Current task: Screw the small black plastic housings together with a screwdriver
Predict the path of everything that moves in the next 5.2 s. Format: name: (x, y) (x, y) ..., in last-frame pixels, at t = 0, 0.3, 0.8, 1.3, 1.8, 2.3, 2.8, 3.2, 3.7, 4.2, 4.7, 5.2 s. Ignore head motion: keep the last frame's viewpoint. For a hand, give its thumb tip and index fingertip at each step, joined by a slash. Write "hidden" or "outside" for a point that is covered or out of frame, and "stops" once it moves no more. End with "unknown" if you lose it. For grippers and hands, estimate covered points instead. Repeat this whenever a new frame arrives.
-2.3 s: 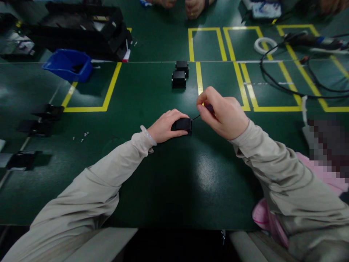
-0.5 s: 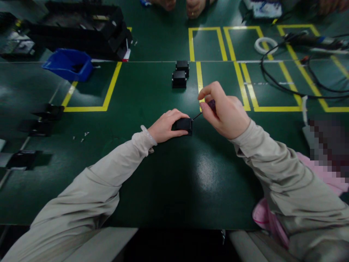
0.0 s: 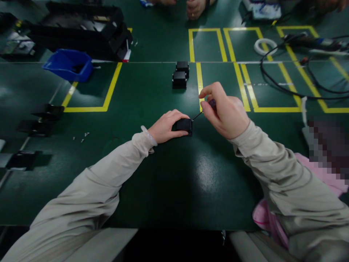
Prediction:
right hand: (203, 105)/(201, 99) (205, 107)/(200, 100) (204, 105)/(198, 98) (199, 107)/(195, 103) (197, 109)/(195, 104) (201, 108)/(198, 103) stops

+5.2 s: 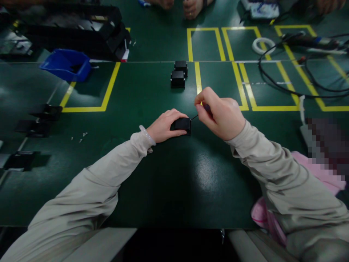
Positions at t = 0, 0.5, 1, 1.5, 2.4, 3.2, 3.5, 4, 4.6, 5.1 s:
right hand: (199, 107)/(196, 105) (198, 106)/(197, 106) (198, 106)/(198, 104) (202, 105)/(198, 101) (199, 107)/(199, 105) (201, 105)/(198, 101) (202, 105)/(198, 97) (198, 107)/(198, 105) (196, 108)/(194, 105) (198, 107)/(195, 102)

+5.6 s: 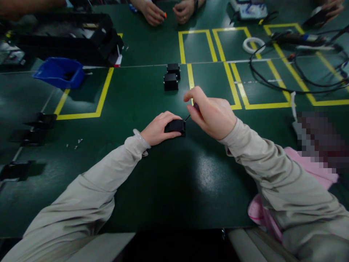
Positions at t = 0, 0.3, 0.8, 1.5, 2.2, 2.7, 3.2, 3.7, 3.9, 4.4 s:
left hand: (183, 135)/(184, 122) (183, 135)/(183, 123) (183, 135)/(183, 123) (183, 135)/(183, 123) (183, 135)/(183, 123) (182, 135)/(183, 123) (180, 128)/(180, 116) (186, 126)/(181, 121) (185, 124)/(181, 120) (185, 121)/(182, 117)

